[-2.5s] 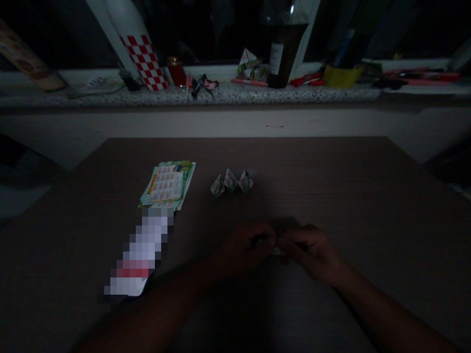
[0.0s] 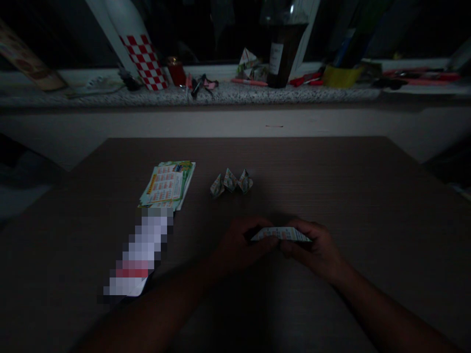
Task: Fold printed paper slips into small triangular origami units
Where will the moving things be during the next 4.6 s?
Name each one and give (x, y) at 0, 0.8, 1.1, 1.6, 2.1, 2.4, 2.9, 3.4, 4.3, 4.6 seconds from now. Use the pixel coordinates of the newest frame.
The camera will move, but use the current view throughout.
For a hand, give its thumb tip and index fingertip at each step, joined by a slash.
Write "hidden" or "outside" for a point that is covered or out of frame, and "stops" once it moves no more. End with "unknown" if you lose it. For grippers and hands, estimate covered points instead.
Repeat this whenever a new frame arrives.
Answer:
folded paper origami unit: (280, 234) (281, 224) (282, 224) (275, 223) (278, 226) (279, 230) (270, 227) (271, 226) (269, 223) (270, 222)
left hand: (278, 240)/(275, 236) (276, 234)/(271, 249) (278, 240)/(271, 247) (276, 236)/(267, 249) (278, 243)/(271, 246) (275, 247)/(270, 247) (271, 236)/(274, 234) (268, 229)/(272, 233) (271, 225)/(267, 227) (273, 228)/(269, 228)
right hand: (279, 244)/(281, 244) (283, 233)/(286, 243) (280, 234)/(284, 244) (279, 235)/(283, 243) (281, 233)/(283, 239) (280, 234)/(288, 243) (275, 233)/(280, 242) (278, 231)/(284, 239) (279, 233)/(278, 227) (274, 238)/(266, 222)

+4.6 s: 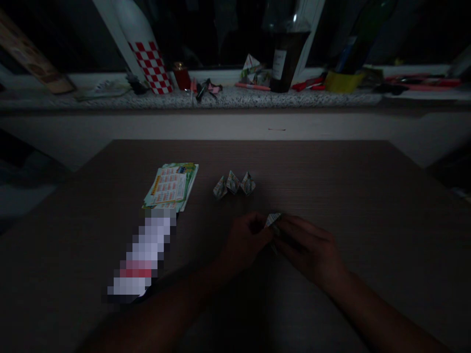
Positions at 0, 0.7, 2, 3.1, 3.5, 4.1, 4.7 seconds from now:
folded paper origami unit: (273, 225) (252, 222) hidden hidden hidden hidden hidden
printed calendar paper slip: (169, 187) (169, 187) (169, 187) (172, 182) (173, 184) (180, 181) (268, 216)
left hand: (276, 230)/(272, 230) (251, 211)/(254, 222) (249, 207)/(252, 211) (171, 202)/(176, 195) (168, 202)/(173, 204) (159, 181)/(166, 182) (244, 204)/(246, 207)
right hand: (277, 240)/(269, 225) (258, 224)/(255, 222) (250, 188)/(249, 186) (195, 196)/(191, 195) (185, 200)/(185, 201) (183, 178)/(183, 175) (284, 202)/(288, 198)

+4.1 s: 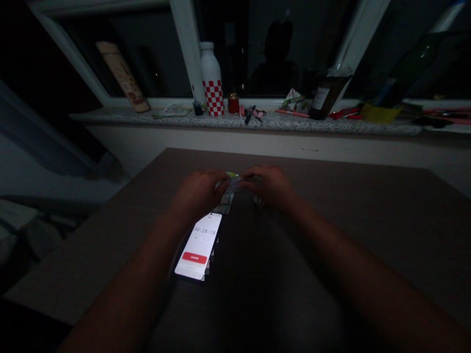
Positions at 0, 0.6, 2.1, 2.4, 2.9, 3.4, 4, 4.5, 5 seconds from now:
printed calendar paper slip: (233, 185) (316, 224) (325, 243) (323, 245) (323, 241) stops
left hand: (226, 183)/(227, 184) (291, 210)/(290, 213) (315, 238)/(308, 235) (313, 237)/(304, 228) (309, 231)/(292, 217) stops
right hand: (241, 183)/(239, 181) (331, 213)/(332, 210) (317, 245)/(319, 217) (316, 244)/(317, 217) (325, 238)/(324, 215) stops

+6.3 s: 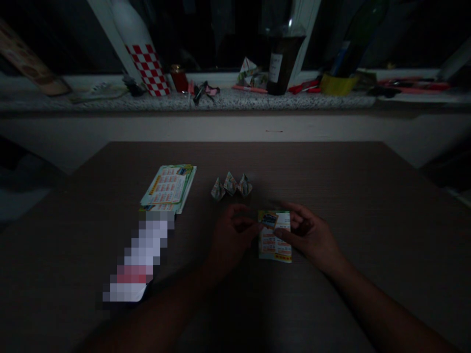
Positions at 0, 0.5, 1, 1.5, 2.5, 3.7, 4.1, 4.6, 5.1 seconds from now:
printed calendar paper slip: (274, 235) (274, 235) (275, 234) (275, 233) (275, 234) (275, 234) (275, 234) (272, 235) (265, 234)
left hand: (264, 225)/(248, 212) (262, 223)/(248, 211) (261, 221)/(248, 212) (261, 222)/(248, 211) (261, 222)/(248, 212) (264, 226)/(249, 212) (264, 226)/(248, 212) (259, 223)/(244, 211) (253, 224)/(247, 219)

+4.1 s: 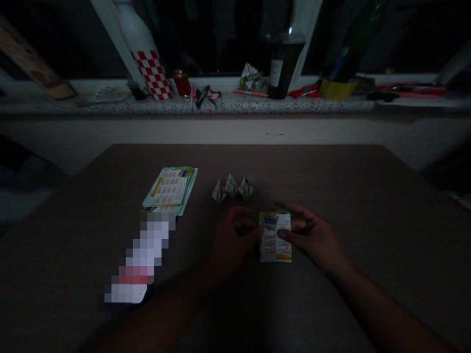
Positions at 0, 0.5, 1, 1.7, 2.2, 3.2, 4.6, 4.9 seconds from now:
printed calendar paper slip: (276, 236) (272, 237) (266, 236) (265, 237) (265, 238) (268, 215) (270, 231) (270, 224)
left hand: (265, 228)/(249, 214) (260, 225)/(245, 213) (254, 226)/(248, 221) (254, 227)/(249, 221) (252, 227)/(247, 220) (252, 215)/(242, 208) (257, 223)/(254, 227) (243, 214)/(241, 218)
right hand: (279, 232)/(281, 207) (281, 231)/(283, 208) (285, 230)/(287, 205) (277, 237)/(274, 233) (282, 256)/(274, 229) (284, 224)/(282, 225) (281, 243)/(278, 246) (292, 241)/(288, 244)

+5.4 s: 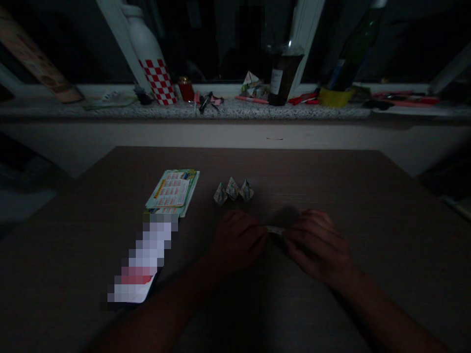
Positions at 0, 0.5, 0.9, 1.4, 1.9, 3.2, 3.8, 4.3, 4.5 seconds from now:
printed calendar paper slip: (275, 230) (279, 234) (274, 227) (270, 221) (271, 231) (273, 223) (272, 223) (276, 229) (280, 226)
left hand: (264, 236)/(267, 235) (270, 249)/(269, 252) (264, 241)/(264, 244) (284, 267)/(285, 243) (263, 233)/(264, 228) (253, 224)/(251, 214) (256, 223)/(258, 224) stops
right hand: (288, 241)/(285, 240) (297, 228)/(299, 231) (293, 234)/(299, 243) (284, 238)/(275, 239) (284, 238)/(279, 232) (293, 239)/(285, 237) (313, 216)/(310, 217) (290, 222)/(290, 223) (294, 220)/(298, 223)

